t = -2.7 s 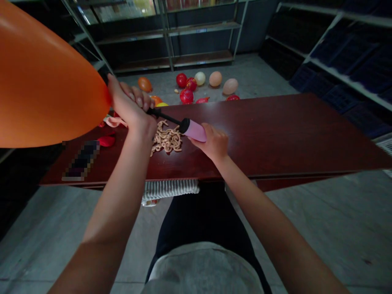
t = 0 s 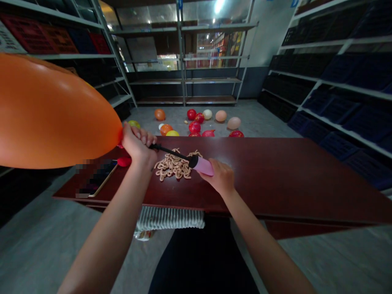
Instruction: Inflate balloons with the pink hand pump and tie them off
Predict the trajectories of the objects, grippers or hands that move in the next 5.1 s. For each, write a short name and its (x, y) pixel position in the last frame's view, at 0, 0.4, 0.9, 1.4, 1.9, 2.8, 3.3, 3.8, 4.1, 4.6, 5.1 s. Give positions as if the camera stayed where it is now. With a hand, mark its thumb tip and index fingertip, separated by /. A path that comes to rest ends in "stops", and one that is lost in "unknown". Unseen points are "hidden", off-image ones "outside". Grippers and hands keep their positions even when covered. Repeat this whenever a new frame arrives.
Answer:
large orange balloon: (49, 114) (123, 123) (92, 140) (24, 128) (126, 121) (39, 138) (71, 132) (95, 127) (43, 132) (80, 132) (129, 115)
pink hand pump: (201, 165) (207, 161) (196, 167) (195, 168) (205, 161) (192, 167) (200, 159) (196, 163) (193, 166) (199, 161) (201, 158)
left hand: (128, 121)/(137, 138) (176, 128)/(186, 144) (148, 136)/(156, 152) (119, 129)/(129, 143) (172, 133)/(181, 148) (99, 126)/(110, 144) unknown

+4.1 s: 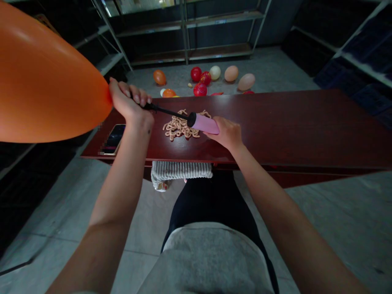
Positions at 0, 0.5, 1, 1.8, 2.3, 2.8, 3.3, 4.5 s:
large orange balloon: (43, 79) (80, 79) (127, 60) (31, 52) (130, 63) (88, 63) outside (68, 48)
pink hand pump: (202, 123) (209, 116) (210, 114) (203, 121) (211, 113) (205, 117) stops
left hand: (112, 77)/(125, 96) (110, 45)/(132, 71) (173, 70)/(182, 89) (99, 56)/(115, 79) (166, 65)/(177, 84) (144, 68)/(161, 90) (83, 44)/(108, 73) (132, 71)/(155, 88)
right hand: (205, 132)/(211, 120) (207, 129)/(216, 120) (208, 125)/(218, 118) (206, 131)/(213, 120) (210, 125)/(220, 117) (207, 128)/(215, 119) stops

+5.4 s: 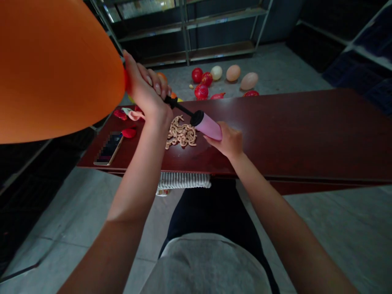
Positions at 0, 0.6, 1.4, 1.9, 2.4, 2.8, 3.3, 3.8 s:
large orange balloon: (65, 67) (78, 69) outside (92, 56) (63, 61) outside (7, 111) (89, 86)
pink hand pump: (206, 124) (204, 124) (195, 135) (205, 123) (200, 125) (195, 135) (196, 133) (203, 127)
right hand: (204, 136)/(215, 127) (204, 136)/(213, 126) (202, 142)/(209, 130) (206, 134)/(216, 125) (203, 137)/(212, 126) (203, 142)/(208, 132) (204, 140)/(210, 133) (205, 136)/(213, 129)

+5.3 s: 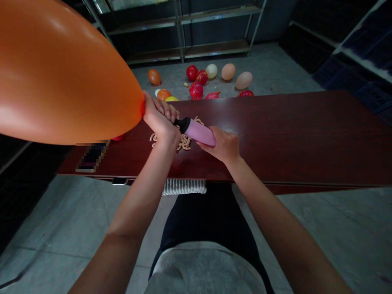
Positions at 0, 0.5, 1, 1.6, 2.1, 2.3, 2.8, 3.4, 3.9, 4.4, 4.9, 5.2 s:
large orange balloon: (61, 78) (29, 68) outside (85, 70) (53, 76) outside outside (58, 81) (3, 102) outside (85, 95) (86, 96)
pink hand pump: (198, 131) (196, 132) (194, 136) (198, 130) (195, 131) (194, 134) (193, 139) (197, 131) (191, 137) (188, 141) (196, 132) (196, 131)
left hand: (136, 92)/(159, 113) (125, 87)/(148, 107) (69, 67)/(104, 100) (145, 83)/(158, 105) (132, 83)/(148, 106) (106, 80)/(128, 106) (74, 87)/(99, 116) (137, 90)/(158, 113) (122, 102)/(139, 122) (84, 104)/(98, 122) (150, 99)/(157, 114) (156, 98)/(161, 112)

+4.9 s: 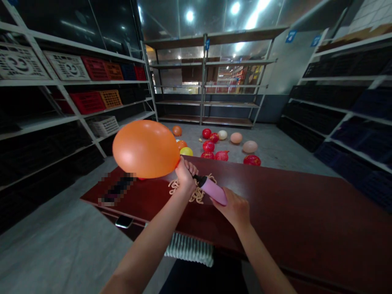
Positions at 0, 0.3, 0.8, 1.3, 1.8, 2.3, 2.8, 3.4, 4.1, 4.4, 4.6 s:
large orange balloon: (146, 149) (146, 149) (110, 171) (106, 136) (124, 154) (89, 150) (61, 148) (108, 151) (127, 167) (136, 149) (126, 148)
pink hand pump: (211, 189) (211, 187) (216, 193) (220, 200) (213, 189) (228, 196) (215, 191) (217, 190) (221, 198) (211, 185) (206, 172)
left hand: (182, 156)/(185, 168) (186, 157)/(188, 167) (159, 162)/(156, 169) (172, 149)/(176, 164) (177, 157)/(175, 167) (151, 144)/(155, 157) (156, 145)/(169, 164) (166, 151)/(166, 163) (175, 161)/(175, 172) (181, 155)/(180, 166) (178, 148)/(177, 156)
right hand: (214, 197)/(221, 192) (214, 196)/(221, 191) (225, 202)/(230, 192) (224, 209)/(233, 200) (218, 201)/(228, 188) (236, 206)/(244, 191) (218, 202)/(230, 190) (224, 203)/(234, 187) (228, 207)/(232, 198) (215, 193)/(221, 185) (212, 181)/(218, 172)

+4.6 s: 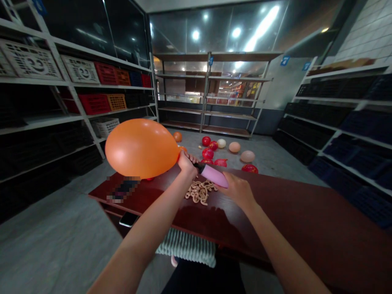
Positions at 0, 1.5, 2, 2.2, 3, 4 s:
large orange balloon: (141, 148) (159, 146) (142, 149) (147, 151) (151, 146) (157, 140)
pink hand pump: (212, 174) (215, 171) (227, 170) (223, 170) (219, 171) (217, 173)
left hand: (187, 151)/(186, 158) (187, 149)/(192, 159) (179, 147)/(184, 156) (177, 147)/(182, 157) (183, 148)/(189, 159) (192, 153)/(195, 161)
right hand: (217, 184)/(222, 175) (217, 179)/(223, 171) (232, 177)/(236, 168) (228, 177)/(232, 170) (224, 178)/(228, 169) (217, 181)/(224, 173)

